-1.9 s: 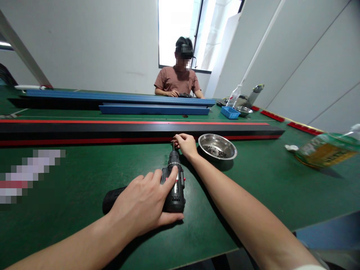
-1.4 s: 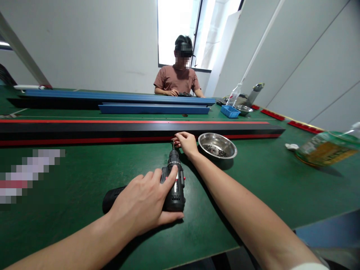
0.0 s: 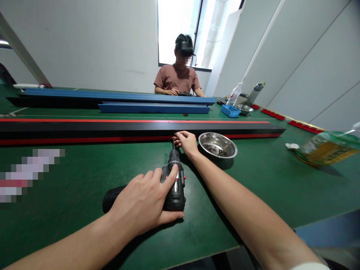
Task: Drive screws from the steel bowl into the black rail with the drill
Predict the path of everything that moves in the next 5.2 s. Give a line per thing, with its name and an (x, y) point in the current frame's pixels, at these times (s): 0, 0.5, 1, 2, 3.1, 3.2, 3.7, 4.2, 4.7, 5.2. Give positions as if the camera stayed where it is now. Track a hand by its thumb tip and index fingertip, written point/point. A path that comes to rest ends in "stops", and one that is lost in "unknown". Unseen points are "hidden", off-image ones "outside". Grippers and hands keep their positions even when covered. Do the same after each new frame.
left hand: (181, 212)/(177, 168) (182, 211)/(177, 168) (182, 211)/(177, 168) (181, 212)/(177, 168) (182, 205)/(176, 165) (182, 206)/(176, 165) (183, 205)/(176, 165) (184, 203)/(177, 163) (184, 204)/(177, 163) (184, 207)/(178, 164)
right hand: (176, 134)/(174, 135) (176, 134)/(174, 135) (177, 132)/(173, 138) (177, 130)/(171, 139) (179, 131)/(174, 138) (178, 132)/(173, 138) (177, 132)/(172, 139) (176, 132)/(172, 140) (177, 133)/(172, 140) (199, 124)/(198, 135)

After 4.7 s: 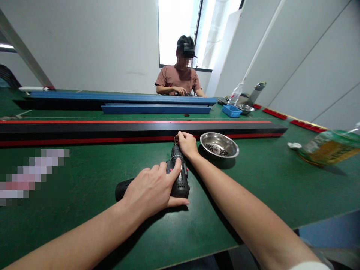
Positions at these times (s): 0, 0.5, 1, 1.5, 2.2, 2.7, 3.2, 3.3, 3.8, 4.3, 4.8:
right hand: (179, 132)/(175, 139) (201, 123)/(200, 134) (206, 130)/(206, 143) (208, 134)/(210, 143) (207, 135)/(210, 143) (205, 136)/(208, 148) (208, 133)/(205, 142) (209, 133)/(205, 141) (209, 131)/(205, 137) stops

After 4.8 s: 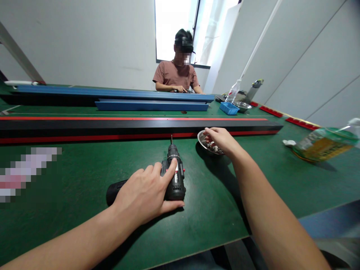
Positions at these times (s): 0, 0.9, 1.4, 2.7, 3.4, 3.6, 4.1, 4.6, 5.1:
left hand: (183, 201)/(177, 161) (183, 203)/(177, 162) (183, 206)/(177, 163) (182, 208)/(177, 164) (182, 209)/(177, 165) (182, 208)/(177, 165) (182, 208)/(177, 165) (184, 205)/(177, 163) (185, 200)/(176, 160)
right hand: (206, 130)/(202, 135) (178, 138)/(180, 132) (174, 136)/(176, 131) (174, 137)/(175, 132) (174, 135)/(174, 133) (174, 135)/(174, 133) (174, 133)/(170, 136) (177, 135)/(173, 134) (177, 136)/(173, 135)

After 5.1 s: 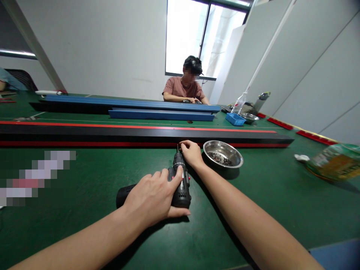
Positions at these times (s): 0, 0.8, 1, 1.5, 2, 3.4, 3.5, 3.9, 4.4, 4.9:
right hand: (182, 145)/(178, 144) (190, 135)/(187, 139) (210, 136)/(208, 143) (217, 156)/(207, 151) (212, 156)/(211, 158) (179, 144)/(176, 148) (179, 144)/(176, 148) (179, 143)/(178, 152) (179, 141)/(176, 151) (182, 138)/(176, 145)

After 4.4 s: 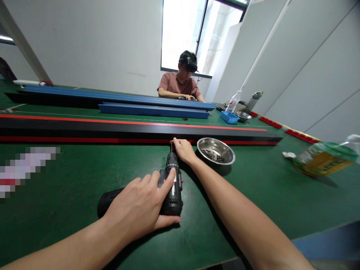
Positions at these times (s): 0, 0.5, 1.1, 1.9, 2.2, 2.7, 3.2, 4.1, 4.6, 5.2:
right hand: (173, 138)/(170, 148) (176, 135)/(170, 142) (174, 136)/(169, 141) (174, 136)/(169, 141) (174, 136)/(169, 141) (177, 136)/(172, 142) (175, 137)/(171, 144) (207, 135)/(204, 146) (206, 146)/(206, 151) (205, 146)/(204, 152)

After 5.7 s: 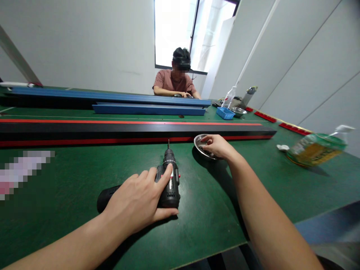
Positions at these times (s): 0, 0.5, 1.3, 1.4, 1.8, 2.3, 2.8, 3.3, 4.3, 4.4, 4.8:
right hand: (201, 149)/(199, 143) (202, 148)/(200, 143) (202, 140)/(200, 142) (202, 141)/(200, 142) (202, 139)/(200, 139) (200, 142)/(198, 142) (198, 139)/(196, 140) (170, 134)/(169, 142) (173, 132)/(169, 140) stops

